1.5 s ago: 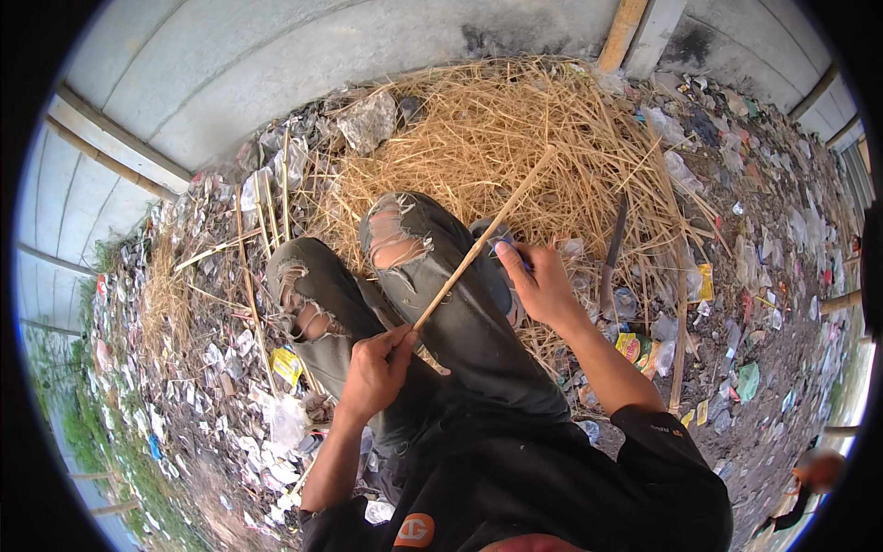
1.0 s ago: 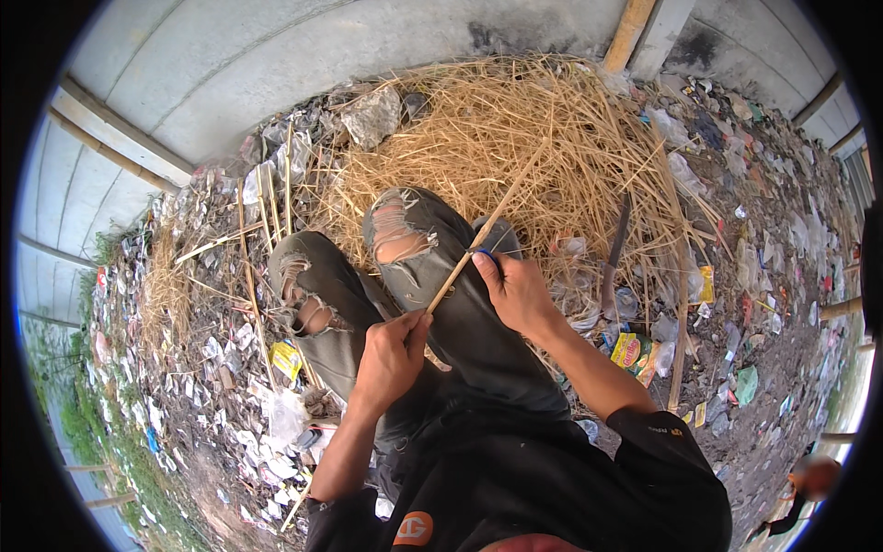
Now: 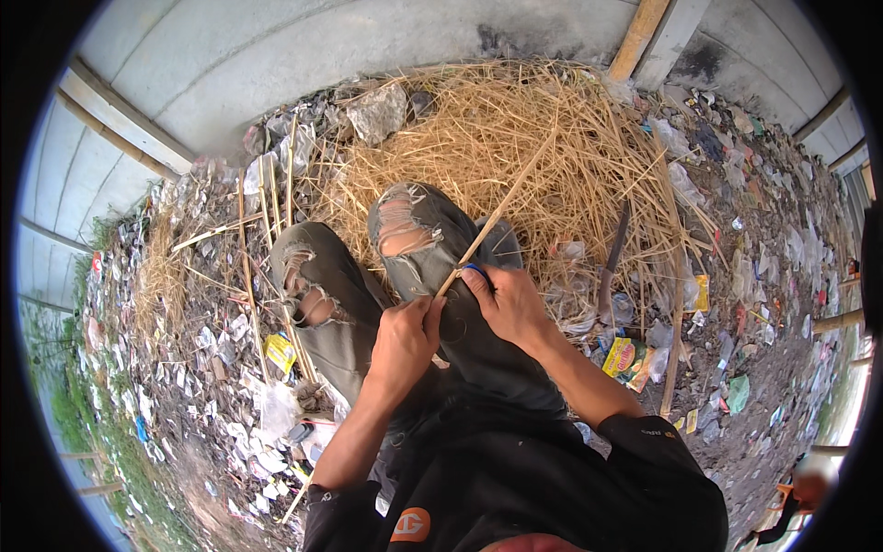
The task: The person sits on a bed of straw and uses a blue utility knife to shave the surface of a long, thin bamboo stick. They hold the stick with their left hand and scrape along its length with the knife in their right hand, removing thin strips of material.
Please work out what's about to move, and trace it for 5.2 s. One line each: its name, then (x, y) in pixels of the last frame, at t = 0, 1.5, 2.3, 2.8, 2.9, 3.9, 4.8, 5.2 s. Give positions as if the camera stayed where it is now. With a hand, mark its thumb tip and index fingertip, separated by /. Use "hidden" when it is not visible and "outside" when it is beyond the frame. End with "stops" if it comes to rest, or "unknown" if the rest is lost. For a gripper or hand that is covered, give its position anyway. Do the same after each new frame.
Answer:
long thin bamboo stick: (446, 286) (449, 287) (450, 287) (450, 286) (451, 286) (453, 288) (459, 269) (457, 269)
blue utility knife: (475, 270) (494, 266) (481, 283) (473, 281) (471, 285) (535, 234) (542, 206) (489, 256)
left hand: (439, 300)/(433, 309) (444, 302)/(437, 306) (446, 304)/(436, 308) (447, 304)/(436, 310) (447, 304)/(437, 308) (412, 343)/(415, 316) (408, 336)/(407, 322) (414, 328)/(412, 319)
right hand: (467, 270)/(479, 284) (480, 267)/(486, 282) (480, 276)/(505, 304) (464, 283)/(480, 292) (462, 288)/(477, 298) (505, 241)/(515, 250) (527, 201)/(532, 214) (472, 260)/(478, 264)

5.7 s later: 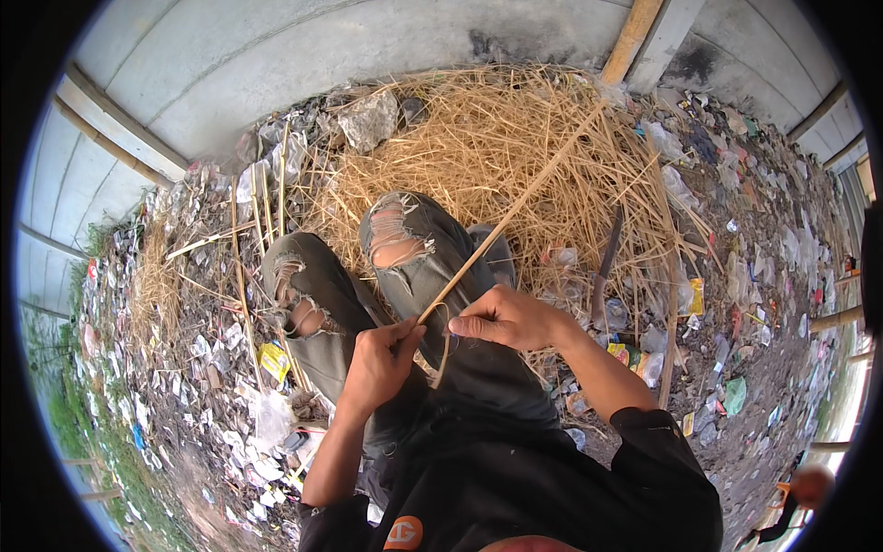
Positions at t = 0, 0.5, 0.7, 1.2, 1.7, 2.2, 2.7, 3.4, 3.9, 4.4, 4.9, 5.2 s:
long thin bamboo stick: (457, 277) (453, 279) (454, 279) (450, 289) (461, 290) (445, 263) (446, 281) (449, 270) (460, 284) (455, 290) (459, 283) (460, 284)
blue utility knife: (454, 328) (503, 244) (462, 300) (491, 282) (488, 329) (614, 208) (541, 206) (456, 288) (519, 244) (542, 227) (487, 279) (515, 254)
left hand: (419, 333)/(412, 322) (423, 334)/(418, 323) (426, 329)/(421, 320) (428, 331)/(420, 320) (439, 342)/(431, 324) (389, 341)/(398, 349) (391, 349)/(394, 359) (417, 320)/(416, 332) (414, 339)/(415, 332) (367, 383)/(361, 375) (378, 378)/(372, 373) (377, 377)/(372, 373)
right hand: (458, 314)/(480, 331) (489, 241)/(497, 253) (446, 302)/(471, 313) (455, 297)/(480, 295) (465, 359)/(473, 356) (576, 213)/(588, 218) (531, 198)/(538, 227) (447, 293)/(470, 308) (496, 224)/(501, 238) (529, 221)/(533, 236) (480, 275)/(489, 288) (505, 249)/(513, 263)

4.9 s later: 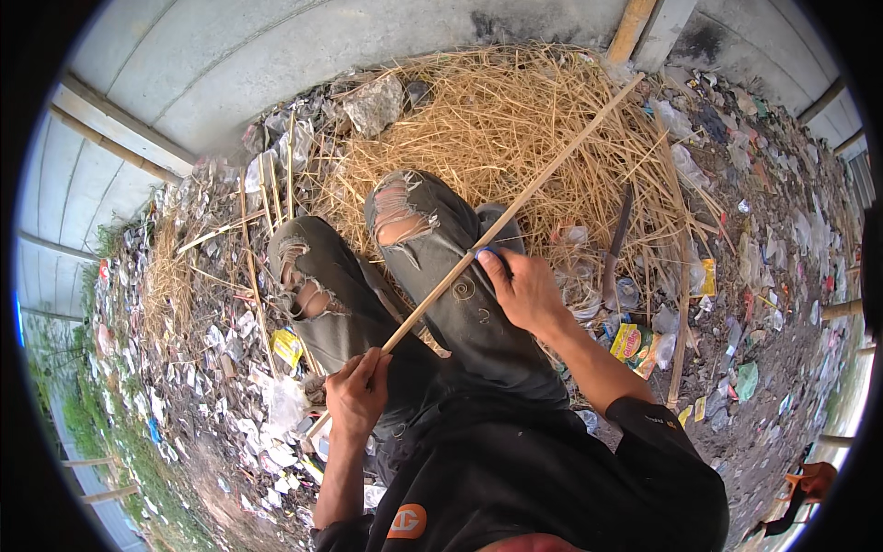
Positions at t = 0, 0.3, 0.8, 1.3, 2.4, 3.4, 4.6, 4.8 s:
long thin bamboo stick: (466, 261) (467, 261) (465, 261) (482, 247) stops
blue utility knife: (494, 257) (522, 231) (474, 271) (539, 221) (529, 225) (503, 237) (478, 288) (484, 292)
left hand: (386, 357)/(380, 353) (385, 356)/(380, 353) (396, 349)/(391, 343) (426, 315)/(418, 311) (420, 319)/(414, 313) (418, 318)/(412, 312) (396, 356)/(390, 342) (403, 349)/(397, 335)
right hand: (486, 252)/(496, 266) (511, 226)/(520, 241) (479, 260)/(490, 276) (524, 217)/(534, 242) (519, 226)/(528, 253) (494, 235)/(505, 265) (472, 291)/(476, 284) (463, 311)/(472, 289)

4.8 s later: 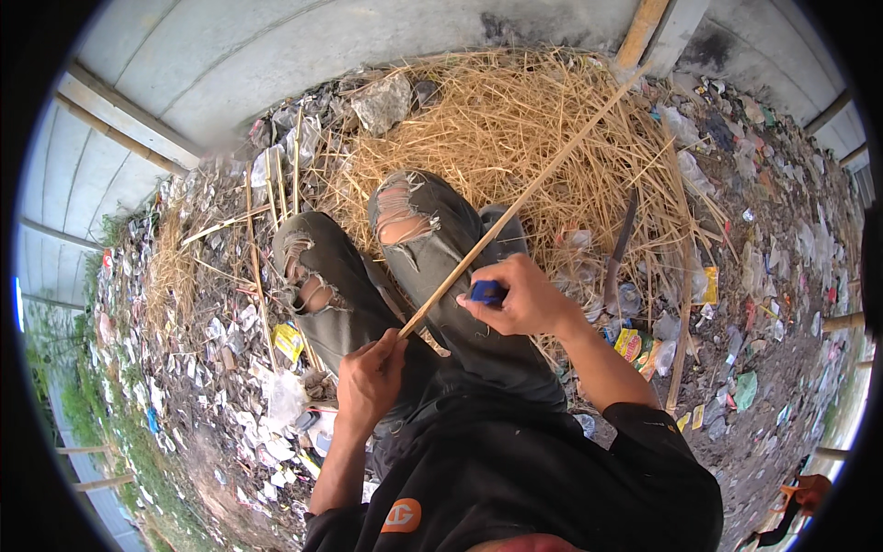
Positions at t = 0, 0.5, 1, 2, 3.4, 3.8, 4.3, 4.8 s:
long thin bamboo stick: (479, 247) (477, 243) (473, 242) (475, 244) (479, 239) (484, 235) (493, 217) (492, 217)
blue utility knife: (486, 291) (523, 223) (523, 218) (531, 216) (514, 231) (482, 280) (474, 288) (503, 255)
left hand: (403, 345)/(398, 331) (403, 347)/(398, 333) (408, 345)/(401, 334) (403, 346)/(397, 336) (408, 342)/(401, 330) (414, 336)/(406, 326) (428, 322)/(418, 310) (434, 319)/(425, 311)
right hand: (464, 310)/(474, 288) (520, 226)/(525, 208) (507, 230)/(512, 212) (516, 228)/(519, 209) (504, 249)/(500, 233) (477, 285)/(475, 267) (479, 295)/(473, 280) (495, 264)/(506, 263)

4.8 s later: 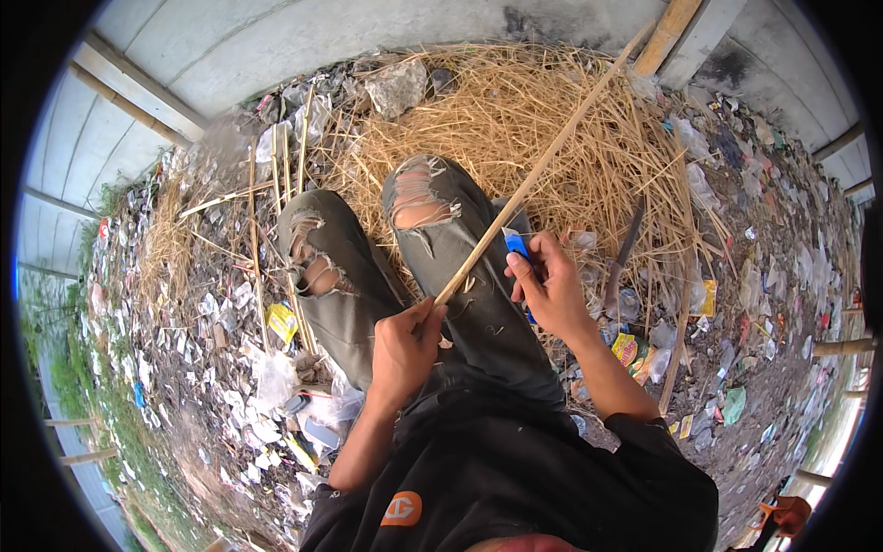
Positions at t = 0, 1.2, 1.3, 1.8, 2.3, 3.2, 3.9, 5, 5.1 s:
long thin bamboo stick: (508, 211) (516, 215) (517, 214) (510, 207) (507, 205) (470, 260) (479, 264) (507, 247) (505, 249)
blue utility knife: (517, 250) (499, 267) (493, 265) (511, 269) (479, 277) (480, 267) (614, 178) (501, 294) (497, 294)
left hand: (442, 310)/(432, 302) (446, 311)/(440, 294) (446, 311)/(440, 294) (443, 305)/(439, 304) (442, 304)/(436, 314) (369, 415)/(367, 417) (352, 407)/(346, 409) (452, 309)/(453, 320) (453, 309)/(452, 318)
right hand: (508, 259)/(518, 258) (472, 278)/(485, 280) (469, 277)/(483, 278) (498, 271)/(515, 279) (468, 284)/(499, 290) (472, 277)/(499, 282) (607, 174)/(615, 213) (491, 298)/(513, 300) (485, 301)/(509, 301)

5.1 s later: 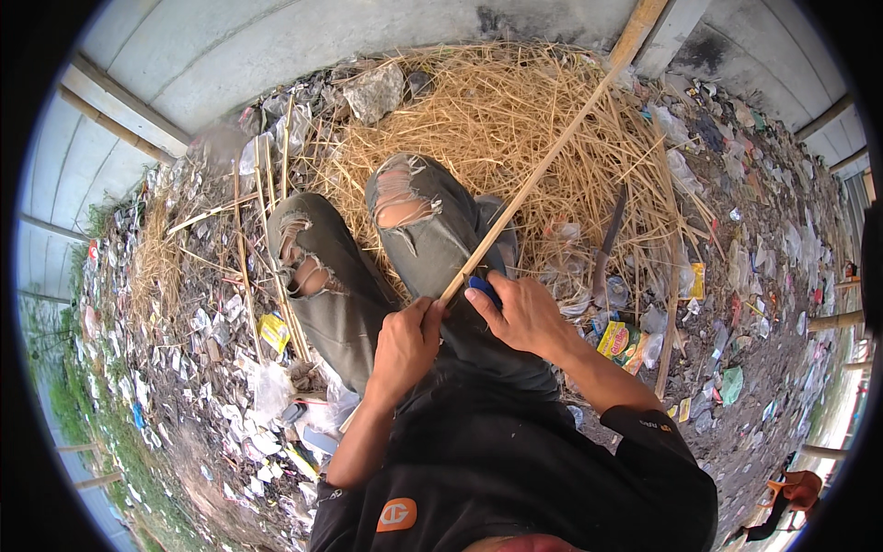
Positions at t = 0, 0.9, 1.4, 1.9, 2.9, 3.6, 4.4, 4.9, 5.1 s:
long thin bamboo stick: (487, 241) (455, 279) (449, 274) (469, 268) (410, 348) (432, 295) (454, 281) (479, 261) (479, 254)
blue utility knife: (483, 287) (487, 272) (530, 207) (494, 275) (601, 187) (576, 207) (519, 242) (581, 195) (506, 261)
left hand: (440, 304)/(440, 313) (346, 422)/(347, 412) (352, 405)/(348, 397) (424, 332)/(419, 334) (309, 452)/(308, 452) (332, 404)/(332, 405) (392, 357)/(386, 351) (373, 372)/(369, 371) (405, 352)/(402, 352)
right hand: (471, 294)/(496, 293) (481, 264)/(502, 275) (516, 204)/(524, 209) (482, 280)/(504, 286) (588, 183)/(593, 210) (553, 203)/(560, 224) (484, 242)/(497, 259) (553, 189)/(552, 198) (492, 261)/(507, 264)

